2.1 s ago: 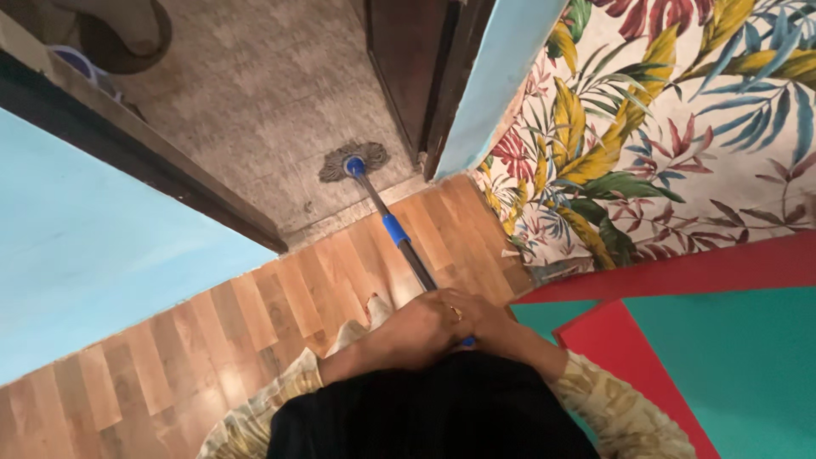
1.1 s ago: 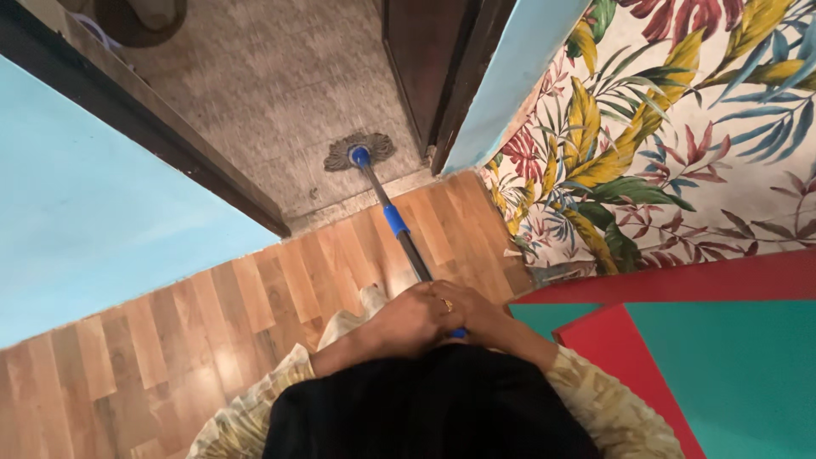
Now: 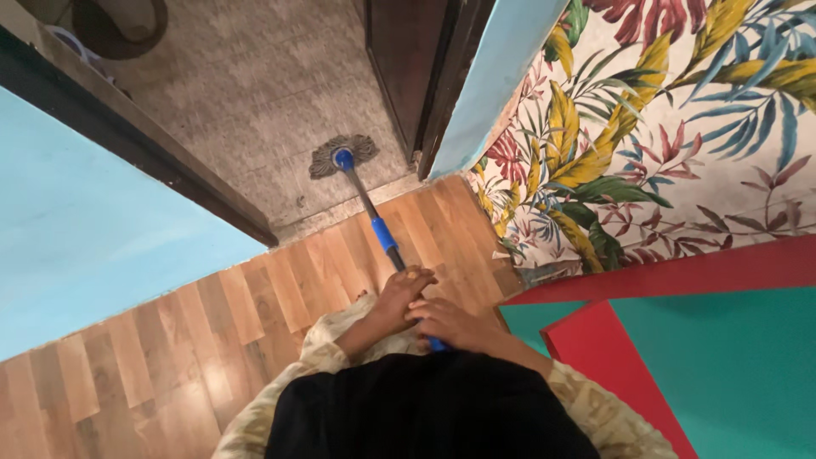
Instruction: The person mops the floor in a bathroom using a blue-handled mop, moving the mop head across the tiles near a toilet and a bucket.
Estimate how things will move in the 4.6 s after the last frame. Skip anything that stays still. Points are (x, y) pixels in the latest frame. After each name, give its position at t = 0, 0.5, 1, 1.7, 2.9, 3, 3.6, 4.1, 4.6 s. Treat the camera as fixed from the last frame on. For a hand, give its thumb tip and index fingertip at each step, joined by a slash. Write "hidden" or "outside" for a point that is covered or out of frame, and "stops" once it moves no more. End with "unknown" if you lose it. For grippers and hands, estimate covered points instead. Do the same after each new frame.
blue-handled mop: (383, 235) (384, 212) (409, 254) (428, 268) (410, 257) (402, 245) (396, 234) (392, 231) (428, 240)
left hand: (424, 304)/(432, 277) (410, 269)/(413, 263) (463, 325)/(464, 316) (511, 357)/(525, 340) (487, 348)/(490, 329) (470, 327)/(475, 314) (468, 304)/(475, 299) (448, 292)/(456, 280) (491, 317)/(508, 300)
right hand: (423, 335)/(417, 326) (442, 328)/(433, 276) (471, 344)/(469, 345) (525, 358)/(520, 355) (498, 351)/(491, 335) (477, 335)/(473, 326) (476, 310)/(478, 312) (459, 303)/(456, 299) (516, 322)/(511, 321)

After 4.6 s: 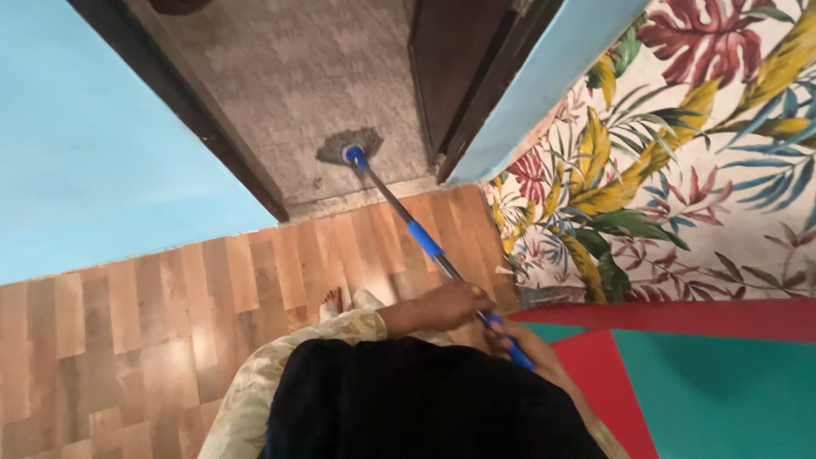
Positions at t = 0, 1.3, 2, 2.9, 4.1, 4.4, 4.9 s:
blue-handled mop: (425, 240) (425, 249) (397, 200) (387, 178) (397, 111) (402, 87) (422, 11)
left hand: (474, 320)/(492, 307) (461, 338)/(490, 311) (420, 280)/(430, 250) (407, 259)/(414, 233) (401, 188)/(423, 172) (406, 164)/(428, 146) (425, 99)/(443, 75)
right hand: (496, 329)/(491, 328) (499, 342)/(490, 339) (437, 275)/(436, 277) (408, 250)/(407, 245) (418, 199)/(418, 194) (422, 175)/(422, 168) (442, 97)/(442, 86)

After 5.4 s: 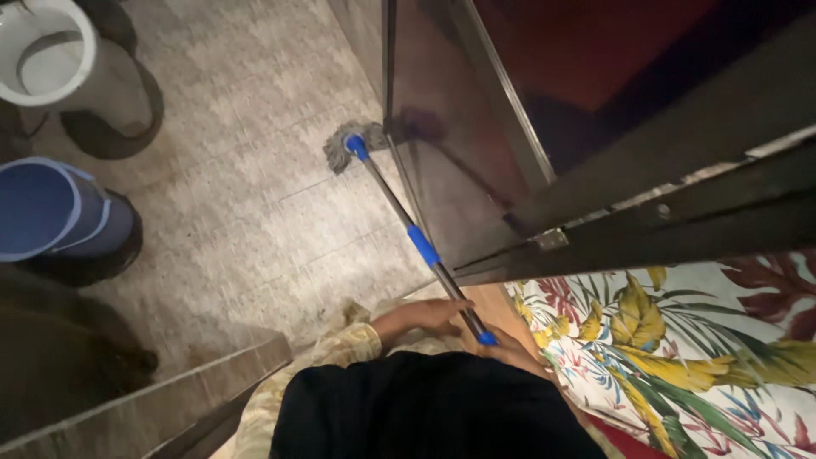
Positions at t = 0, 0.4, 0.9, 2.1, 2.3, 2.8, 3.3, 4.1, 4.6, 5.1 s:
blue-handled mop: (423, 246) (367, 156) (370, 141) outside outside outside outside outside outside outside
left hand: (457, 333)/(471, 302) (404, 246)/(412, 214) (393, 235)/(414, 214) (329, 5)/outside outside outside outside outside (229, 28)/(216, 12) (257, 20)/outside
right hand: (483, 351)/(477, 328) (403, 243)/(404, 226) (406, 239)/(411, 223) outside outside (322, 5)/(335, 0) outside outside/(224, 2) (217, 32)/(229, 47) (257, 5)/outside

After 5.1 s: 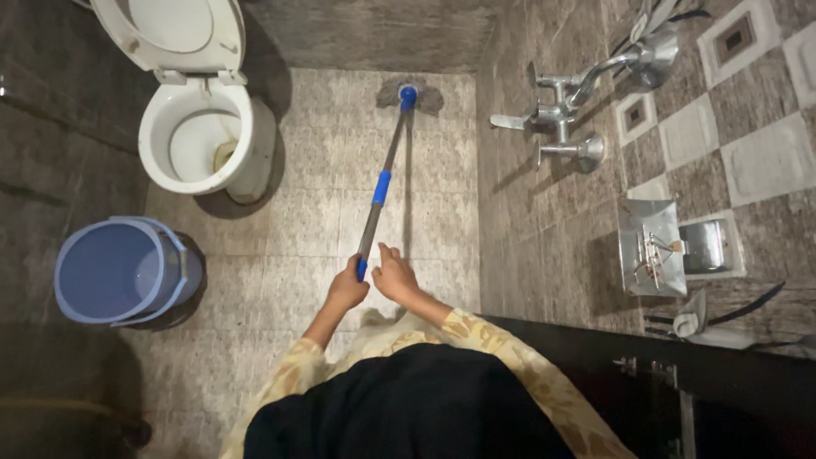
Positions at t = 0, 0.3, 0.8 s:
blue-handled mop: (381, 189) (365, 224) (368, 224)
left hand: (364, 284)/(357, 256) (329, 346)/(325, 304) (341, 338)/(333, 303)
right hand: (370, 272)/(374, 255) (334, 315)/(331, 305) (345, 313)/(338, 302)

